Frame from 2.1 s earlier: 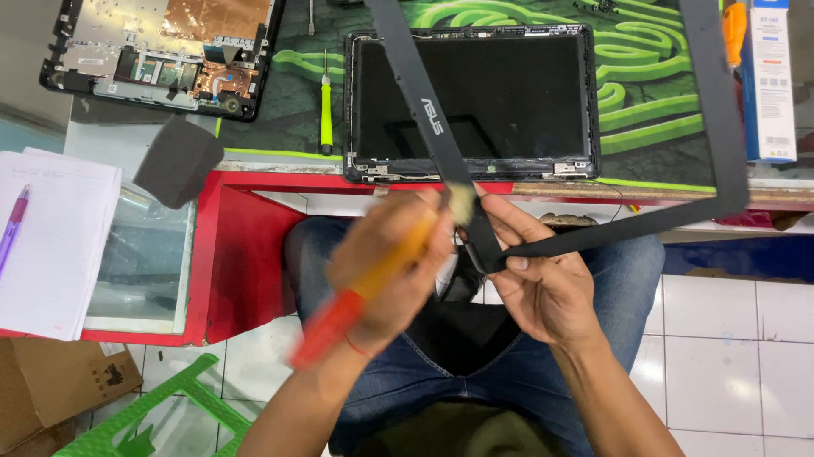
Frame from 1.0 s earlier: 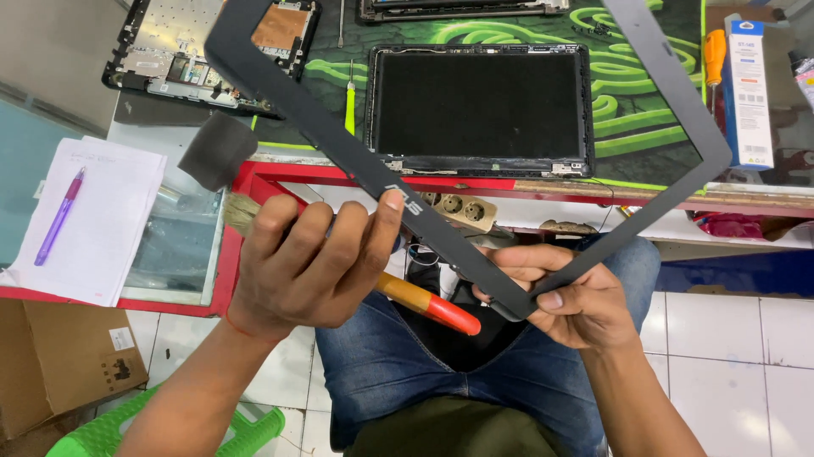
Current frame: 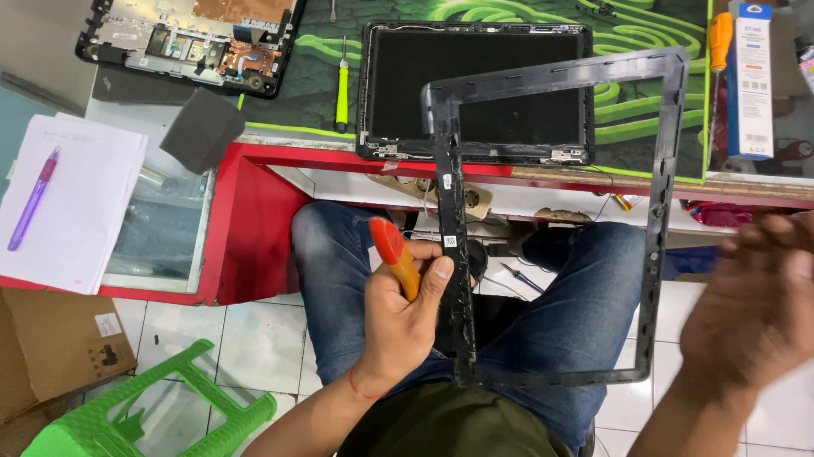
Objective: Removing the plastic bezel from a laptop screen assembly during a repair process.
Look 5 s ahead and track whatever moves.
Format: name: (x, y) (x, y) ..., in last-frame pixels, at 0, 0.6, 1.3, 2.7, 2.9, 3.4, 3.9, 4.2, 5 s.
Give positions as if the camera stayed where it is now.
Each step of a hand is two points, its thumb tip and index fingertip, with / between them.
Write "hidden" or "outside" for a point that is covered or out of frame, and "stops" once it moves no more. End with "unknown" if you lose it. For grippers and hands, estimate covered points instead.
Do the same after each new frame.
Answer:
black plastic ASUS screen bezel: (450, 241) (506, 228) (461, 61) (467, 88) (467, 82) (464, 86) (474, 89) (480, 93) (472, 77)
paintbrush with red-tipped wooden handle: (404, 273) (342, 151) (298, 70) stops
left hand: (447, 263)/(447, 267) (373, 155)/(350, 157) outside (446, 17)/(444, 13) (441, 24)/outside (448, 12)/(439, 35) (445, 8)/(440, 33) (434, 22)/(434, 32) (447, 21)/(452, 10)
right hand: (768, 265)/(766, 223) (506, 126)/(494, 76) outside outside/(462, 55) outside/(439, 58) outside/(473, 52) (464, 2)/(439, 76) (461, 6)/(422, 77) outside/(419, 1)

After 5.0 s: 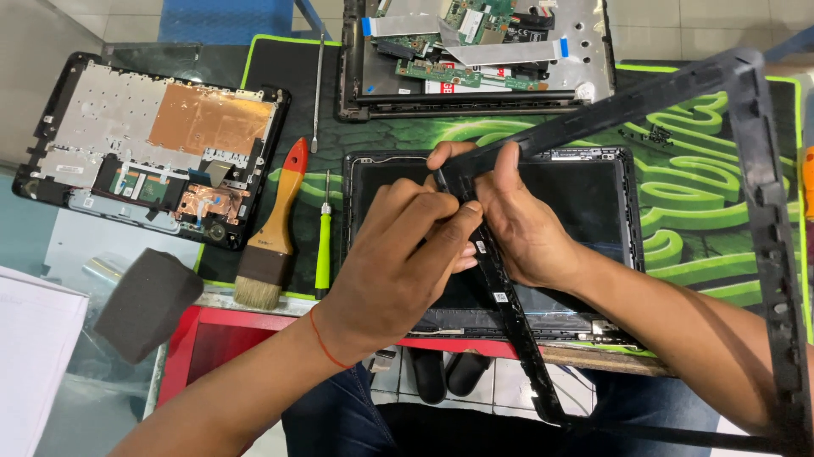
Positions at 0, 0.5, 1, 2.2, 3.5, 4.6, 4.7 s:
black plastic ASUS screen bezel: (501, 297) (497, 300) (501, 289) (513, 282) (511, 305) (488, 311) (487, 311)
left hand: (465, 222)/(473, 210) (457, 218)/(465, 228) (467, 244)/(476, 232) (494, 275)/(488, 272) (487, 243)/(489, 235) (298, 211)/(287, 232) (306, 212)/(284, 228)
right hand: (512, 147)/(426, 164) (507, 163)/(437, 186) (534, 127)/(452, 162) (551, 117)/(465, 155) (514, 145)/(427, 188) (491, 143)/(429, 195) (489, 143)/(430, 196)

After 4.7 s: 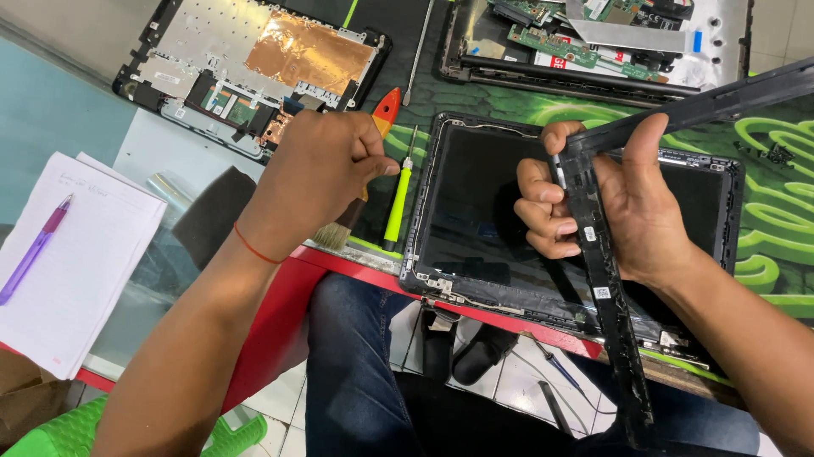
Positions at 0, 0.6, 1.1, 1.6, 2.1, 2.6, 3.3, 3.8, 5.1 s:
left hand: (396, 163)/(374, 174) (410, 164)/(375, 174) (393, 157)/(358, 170) (596, 224)/(596, 220) (594, 210)/(600, 208) (594, 205)/(603, 202) (591, 219)/(603, 203) (590, 217)/(602, 203) (609, 205)/(597, 203)
right hand: (661, 115)/(560, 164) (666, 114)/(558, 158) (653, 117)/(551, 159) (667, 116)/(547, 150) (658, 117)/(544, 151) (652, 117)/(541, 139) (642, 122)/(534, 148) (637, 120)/(530, 145) (663, 110)/(548, 138)

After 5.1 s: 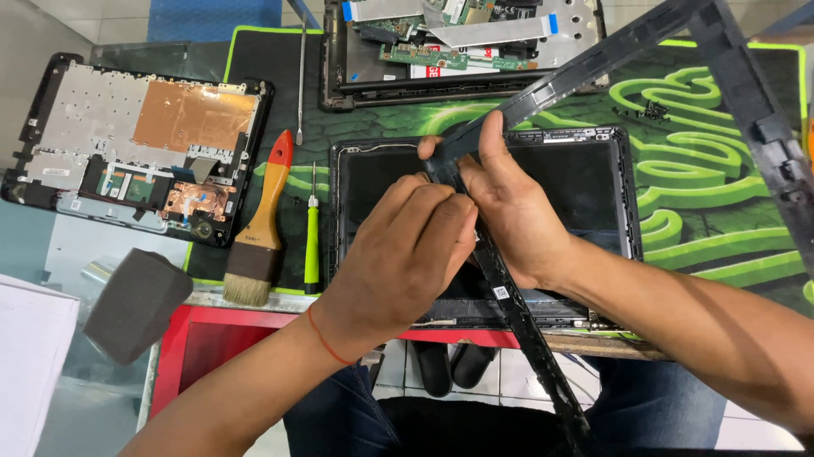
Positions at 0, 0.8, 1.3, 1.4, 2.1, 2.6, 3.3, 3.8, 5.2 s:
black plastic ASUS screen bezel: (501, 293) (486, 298) (502, 305) (495, 301) (483, 304) (490, 297) (495, 301) stops
left hand: (473, 215)/(463, 215) (455, 215)/(444, 242) (409, 214)/(368, 218) (341, 187)/(318, 201) (312, 181)/(304, 193) (432, 234)/(445, 236) (444, 233)/(453, 220) (455, 254)/(450, 232) (449, 241)/(446, 238)
right hand: (497, 113)/(417, 157) (494, 132)/(419, 175) (515, 113)/(426, 168) (506, 107)/(424, 166) (492, 111)/(414, 168) (493, 124)/(411, 175) (491, 127)/(406, 178) (485, 128)/(392, 182) (497, 129)/(402, 191)

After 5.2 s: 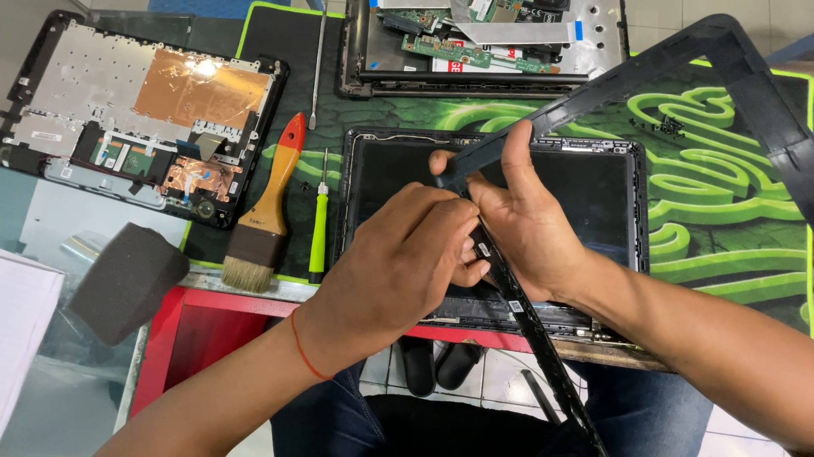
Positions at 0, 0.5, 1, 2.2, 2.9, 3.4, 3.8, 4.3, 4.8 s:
left hand: (471, 237)/(471, 234) (480, 243)/(474, 221) (481, 246)/(466, 233) (483, 236)/(472, 205) (474, 236)/(469, 212) (480, 236)/(465, 227) (480, 240)/(464, 224) (462, 230)/(447, 241) (466, 218)/(459, 225)
right hand: (532, 125)/(423, 182) (533, 116)/(422, 171) (525, 119)/(418, 177) (538, 116)/(429, 171) (541, 120)/(422, 166) (545, 122)/(423, 181) (548, 118)/(419, 179) (541, 122)/(416, 184) (544, 115)/(427, 180)

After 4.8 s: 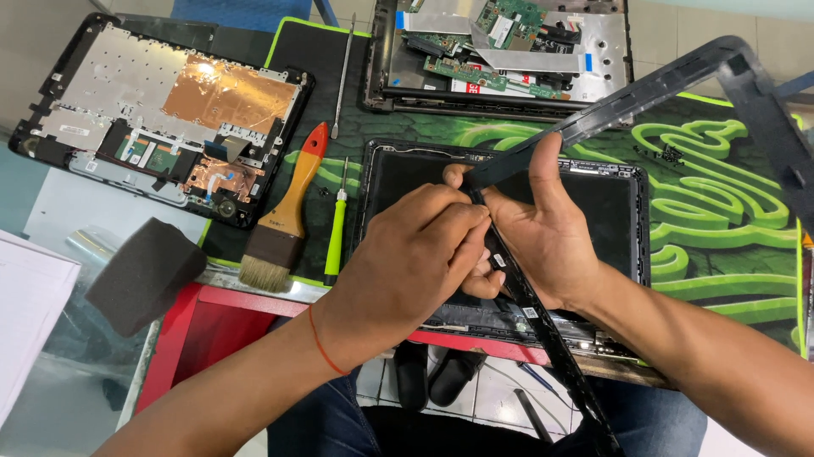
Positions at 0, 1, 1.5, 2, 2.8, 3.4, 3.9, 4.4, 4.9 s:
left hand: (483, 228)/(476, 235) (478, 237)/(481, 229) (489, 243)/(490, 213) (482, 242)/(475, 249) (485, 242)/(483, 233) (494, 253)/(480, 249) (475, 225)/(467, 252) (355, 167)/(342, 187) (309, 164)/(304, 185)
right hand: (561, 137)/(447, 192) (536, 145)/(434, 202) (532, 145)/(439, 197) (528, 151)/(473, 258) (543, 148)/(455, 235) (540, 155)/(437, 201) (537, 151)/(437, 219) (550, 134)/(465, 194) (542, 137)/(456, 193)

